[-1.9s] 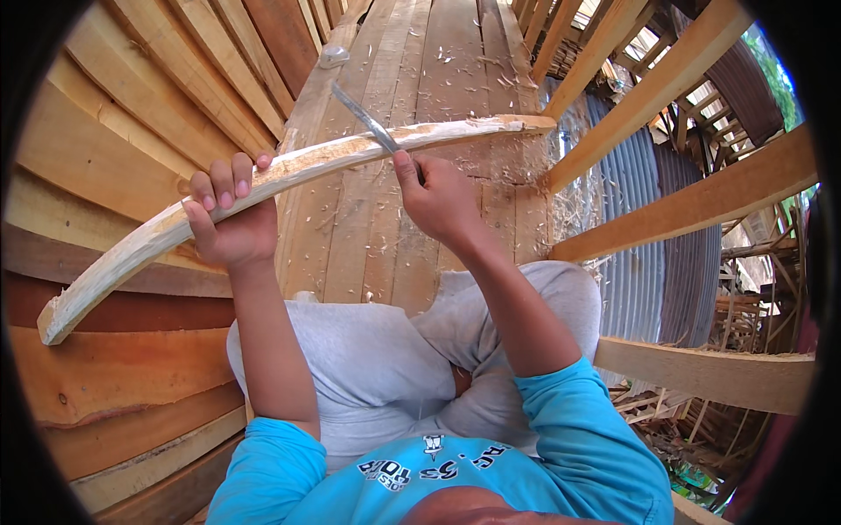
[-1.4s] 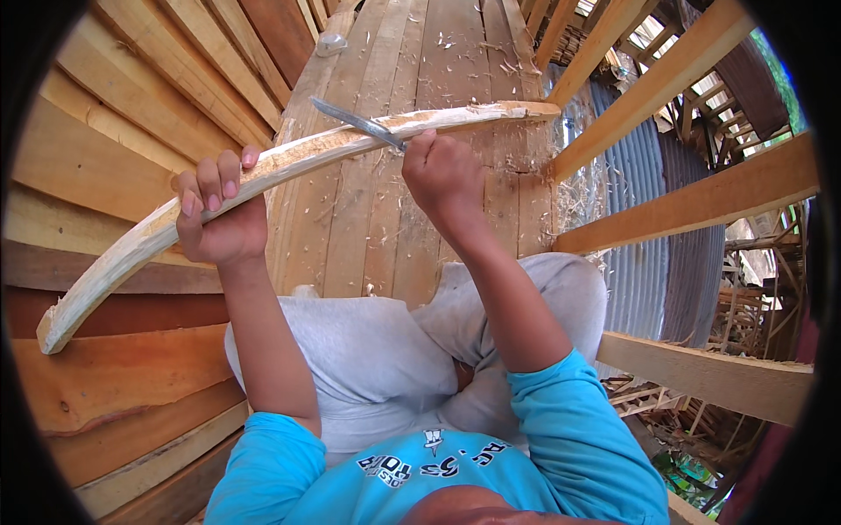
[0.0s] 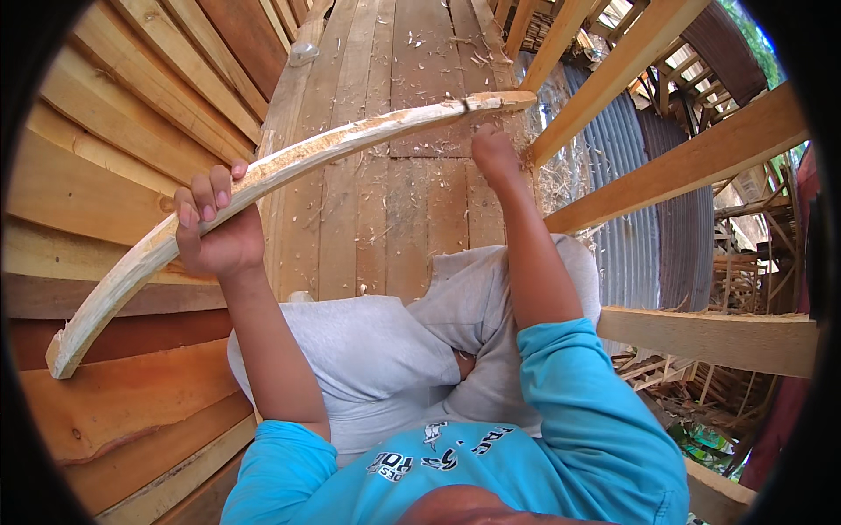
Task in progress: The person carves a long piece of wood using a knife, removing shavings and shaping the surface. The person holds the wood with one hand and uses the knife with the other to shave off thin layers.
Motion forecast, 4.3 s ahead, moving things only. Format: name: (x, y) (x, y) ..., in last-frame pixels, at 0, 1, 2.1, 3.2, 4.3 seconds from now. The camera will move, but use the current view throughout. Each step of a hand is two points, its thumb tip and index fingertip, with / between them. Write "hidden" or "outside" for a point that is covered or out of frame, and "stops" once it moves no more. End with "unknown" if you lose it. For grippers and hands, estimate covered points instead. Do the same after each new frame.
long pale wooden stick: (292, 160) (295, 172) (288, 191) (263, 204) (296, 179)
carving knife with dark handle: (468, 109) (458, 115) (432, 114) (437, 120) (425, 121)
left hand: (186, 211)/(193, 228) (202, 226)/(210, 231) (224, 272)/(218, 260) (212, 266)/(214, 241) (221, 260)/(218, 250)
right hand: (488, 126)/(479, 142) (474, 126)/(472, 147) (431, 107)/(434, 136) (442, 123)/(437, 144) (447, 115)/(453, 143)

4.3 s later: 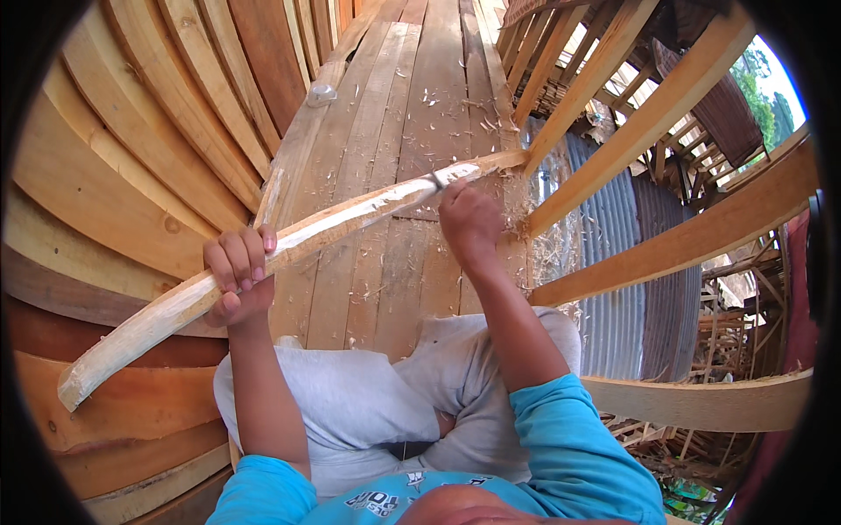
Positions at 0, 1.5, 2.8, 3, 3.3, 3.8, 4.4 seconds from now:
carving knife with dark handle: (438, 184) (425, 178) (424, 172) (439, 170) (438, 170) (416, 173) (420, 173)
right hand: (460, 181)/(461, 208) (467, 172)/(468, 198) (440, 177)/(442, 210) (447, 171)/(447, 203) (445, 167)/(443, 200) (426, 178)/(428, 209) (426, 181)/(426, 198)

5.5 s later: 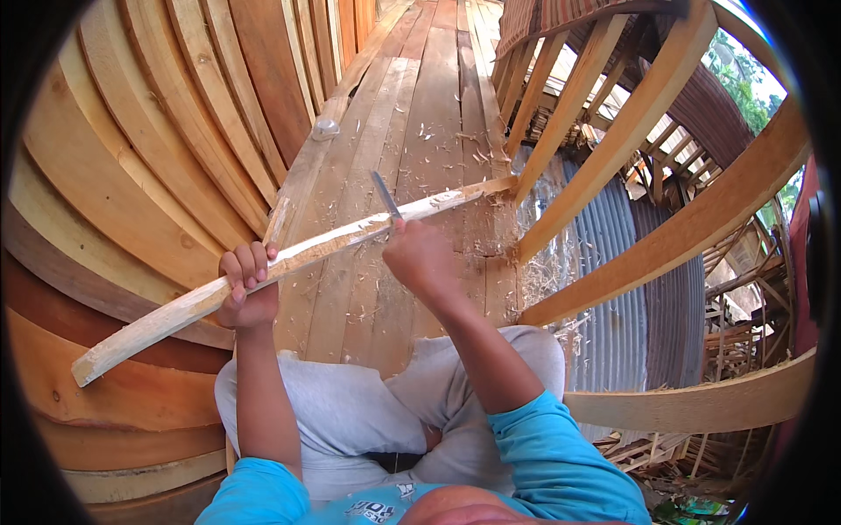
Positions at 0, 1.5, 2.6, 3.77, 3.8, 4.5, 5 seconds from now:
long pale wooden stick: (310, 249) (306, 253) (303, 256) (293, 264) (292, 263) (293, 254) (301, 257)
carving knife with dark handle: (394, 213) (396, 213) (390, 205) (400, 212) (392, 214) (440, 201) (436, 209)
left hand: (241, 294)/(239, 289) (241, 292)/(237, 287) (246, 292)/(242, 288) (261, 302)/(254, 293) (260, 300)/(254, 291) (245, 279)/(243, 276) (253, 292)/(248, 285)
right hand: (407, 222)/(413, 239) (403, 224)/(408, 240) (394, 212)/(411, 238) (406, 218)/(425, 249) (405, 219)/(427, 248) (431, 223)/(441, 238) (425, 208)/(425, 232)

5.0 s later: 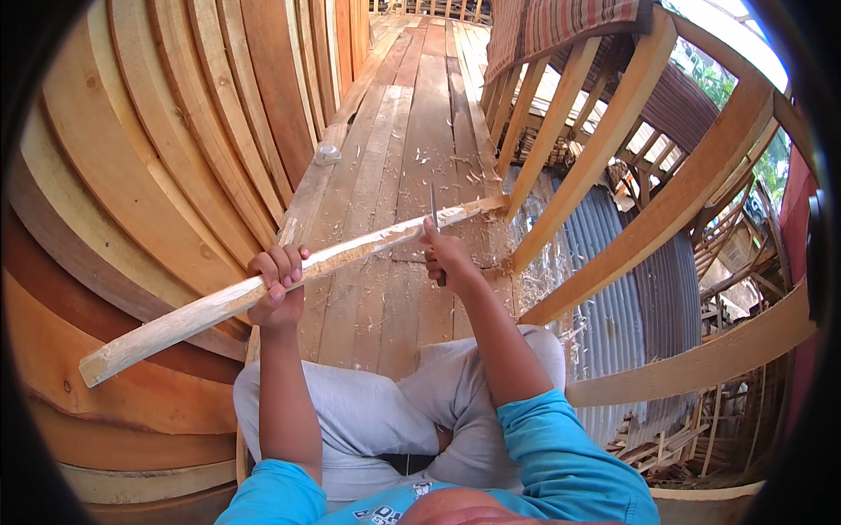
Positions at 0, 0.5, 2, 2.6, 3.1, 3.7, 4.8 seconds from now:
long pale wooden stick: (323, 261) (376, 259) (351, 238) (347, 242) (339, 248) (331, 245) (325, 244)
carving knife with dark handle: (435, 223) (466, 212) (464, 194) (460, 207) (428, 216) (404, 219) (384, 229)
left hand: (280, 291)/(272, 287) (375, 295)/(355, 287) (267, 301)/(263, 282) (301, 282)/(288, 281) (295, 291)/(285, 288) (286, 290)/(273, 289) (276, 276)/(264, 276)
right hand: (426, 222)/(426, 245) (446, 207)/(460, 222) (452, 189)/(455, 200) (451, 207)/(448, 214) (428, 230)/(424, 233) (421, 224)/(420, 249) (405, 230)/(405, 255)

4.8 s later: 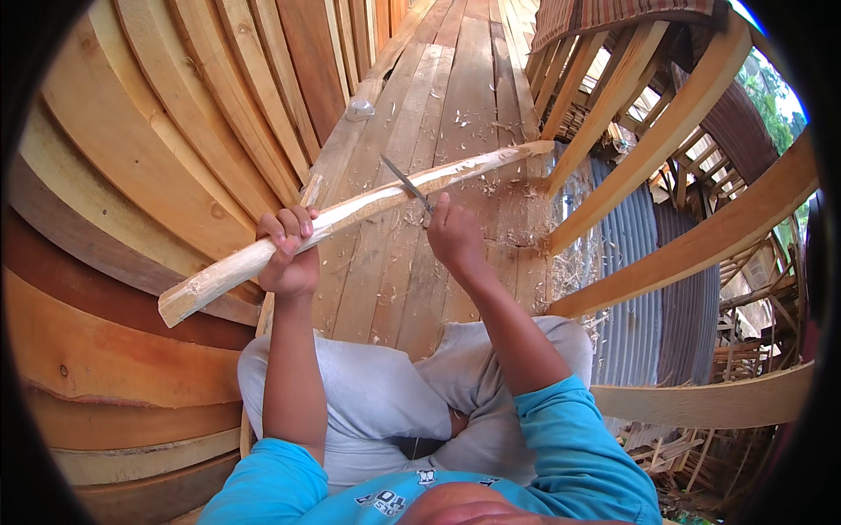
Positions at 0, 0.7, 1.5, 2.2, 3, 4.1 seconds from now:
long pale wooden stick: (352, 210) (358, 212) (371, 222) (371, 213) (371, 211) (378, 211)
carving knife with dark handle: (419, 196) (416, 193) (461, 188) (446, 185) (444, 179) (469, 180)
left hand: (293, 245)/(279, 244) (295, 246)/(281, 246) (321, 263)/(304, 259) (280, 281)/(264, 276) (300, 291)/(279, 280) (311, 276)/(296, 269)
right hand: (443, 199)/(440, 226) (446, 192)/(444, 215) (485, 192)/(480, 210) (470, 189)/(464, 212) (467, 179)/(457, 207) (495, 186)/(487, 209)

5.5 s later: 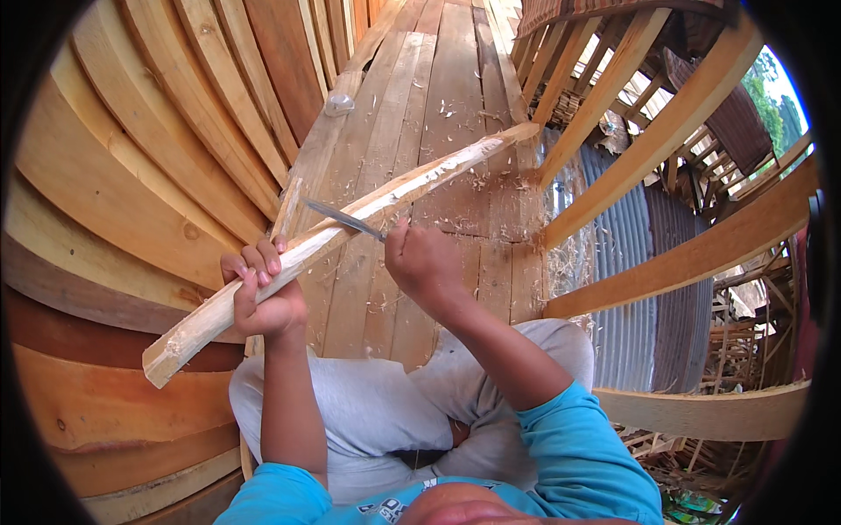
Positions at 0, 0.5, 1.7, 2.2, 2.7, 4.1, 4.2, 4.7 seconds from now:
carving knife with dark handle: (365, 228) (448, 174) (412, 188) (457, 171) (404, 200) (452, 175) stops
left hand: (253, 276)/(245, 280) (264, 278)/(254, 281) (257, 281)/(246, 282) (271, 282)/(257, 278) (260, 287)/(247, 288) (266, 285)/(253, 286) stops
right hand: (401, 225)/(408, 255) (473, 179)/(467, 203) (440, 192)/(442, 222) (470, 179)/(467, 203) (434, 205)/(438, 235) (477, 181)/(474, 206) (468, 186)/(463, 212) (468, 184)/(463, 209)

